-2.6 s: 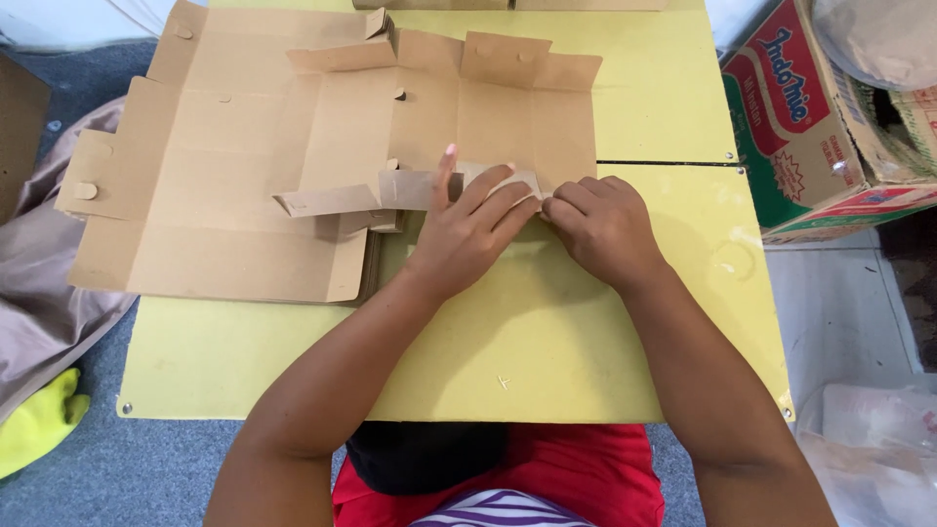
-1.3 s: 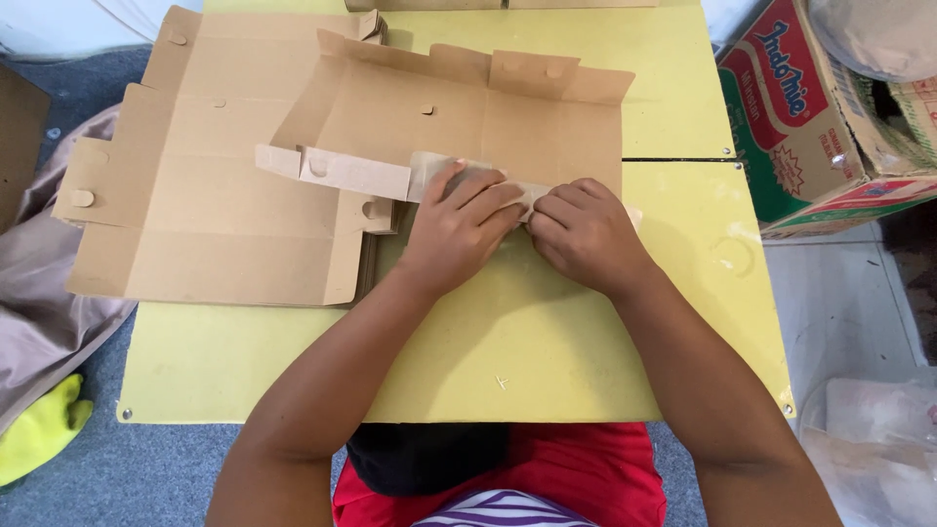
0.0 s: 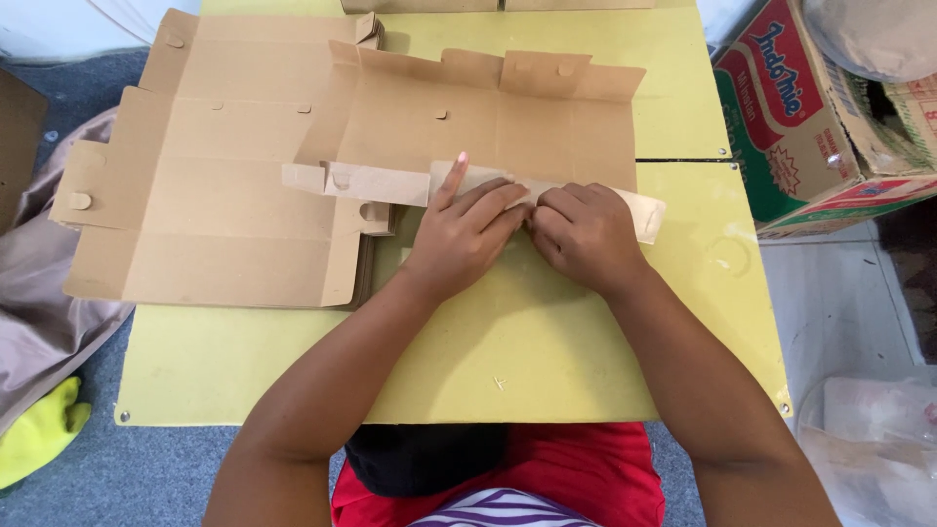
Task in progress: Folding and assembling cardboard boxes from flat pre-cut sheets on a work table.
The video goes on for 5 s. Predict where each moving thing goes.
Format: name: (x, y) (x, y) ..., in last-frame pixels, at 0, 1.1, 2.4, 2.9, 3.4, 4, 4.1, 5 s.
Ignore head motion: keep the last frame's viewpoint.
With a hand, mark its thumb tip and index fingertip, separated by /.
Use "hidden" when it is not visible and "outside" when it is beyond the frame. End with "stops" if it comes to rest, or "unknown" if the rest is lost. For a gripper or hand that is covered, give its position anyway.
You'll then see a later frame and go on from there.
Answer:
brown pre-cut cardboard box blank with folded flaps: (476, 135) (522, 140) (573, 149) (591, 148) (595, 143) (608, 147) (603, 148) (607, 140)
left hand: (526, 211)/(525, 209) (508, 199)/(489, 201) (518, 206)/(512, 200) (517, 209)/(504, 215) (493, 185)/(487, 191) (510, 213)/(494, 210) (508, 216)/(493, 217) (494, 211)/(487, 209)
right hand: (531, 216)/(547, 224) (548, 206)/(555, 214) (531, 212)/(542, 220) (524, 221)/(538, 225) (550, 206)/(552, 214) (539, 214)/(541, 223) stops

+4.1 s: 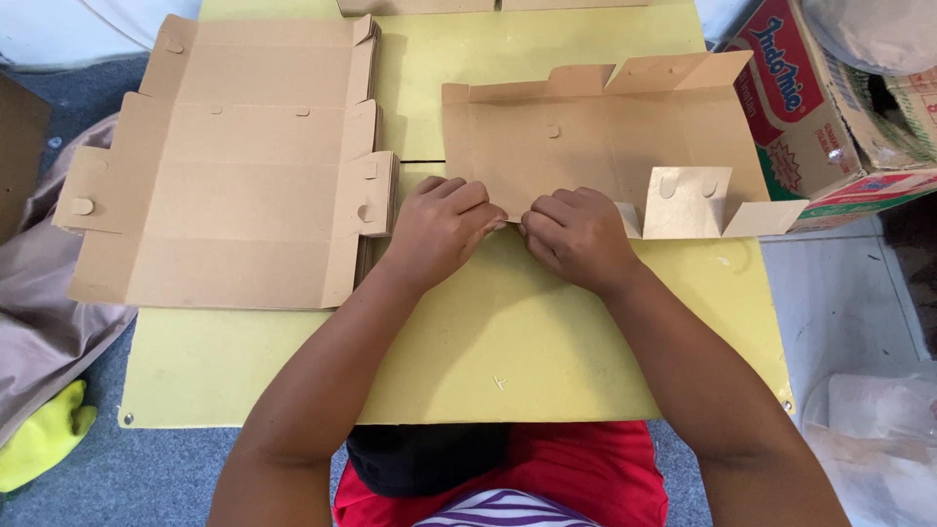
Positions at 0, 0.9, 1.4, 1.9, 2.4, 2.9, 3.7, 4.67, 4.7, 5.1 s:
brown pre-cut cardboard box blank with folded flaps: (600, 146) (604, 139) (609, 140) (604, 142) (600, 142) (565, 124) (523, 118) (514, 153) (510, 151) (489, 139)
left hand: (506, 216)/(492, 217) (493, 211)/(486, 210) (508, 231)/(496, 235) (507, 231)/(497, 236) (505, 215)/(490, 221) (445, 167)/(446, 162) (453, 158)/(456, 172) (508, 198)/(508, 211) (506, 197)/(505, 211) (472, 186)/(465, 199)
right hand: (533, 218)/(536, 230) (540, 217)/(538, 217) (532, 229)/(533, 235) (531, 234)/(532, 240) (526, 222)/(523, 228) (558, 179)/(564, 183) (550, 179)/(576, 146) (533, 217)/(537, 220) (534, 216)/(535, 219) (505, 235)/(493, 198)

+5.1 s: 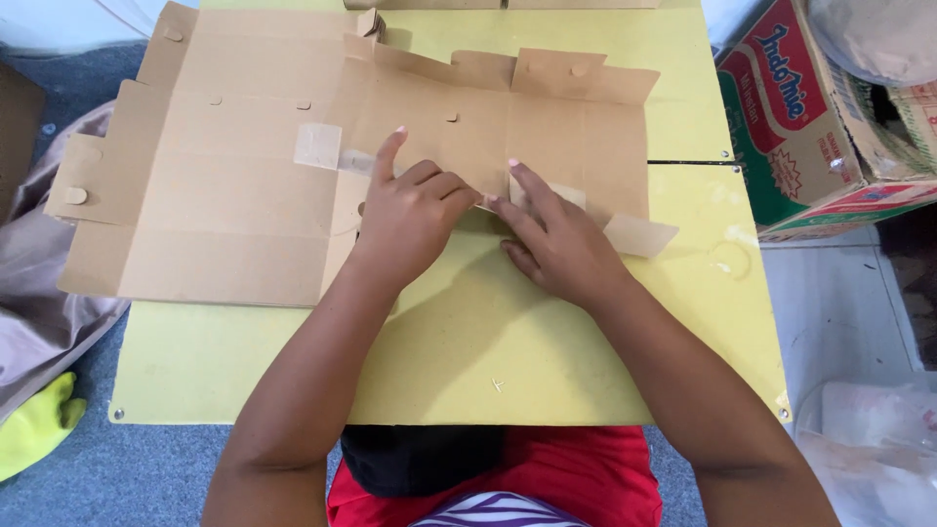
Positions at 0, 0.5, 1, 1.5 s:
brown pre-cut cardboard box blank with folded flaps: (495, 139) (454, 112) (462, 153) (455, 158)
left hand: (475, 186)/(469, 198) (438, 176)/(442, 178) (465, 237)/(488, 236) (449, 224)/(472, 230)
right hand: (507, 237)/(497, 198) (579, 187)/(571, 181) (516, 255)/(518, 234) (666, 145)/(634, 152)

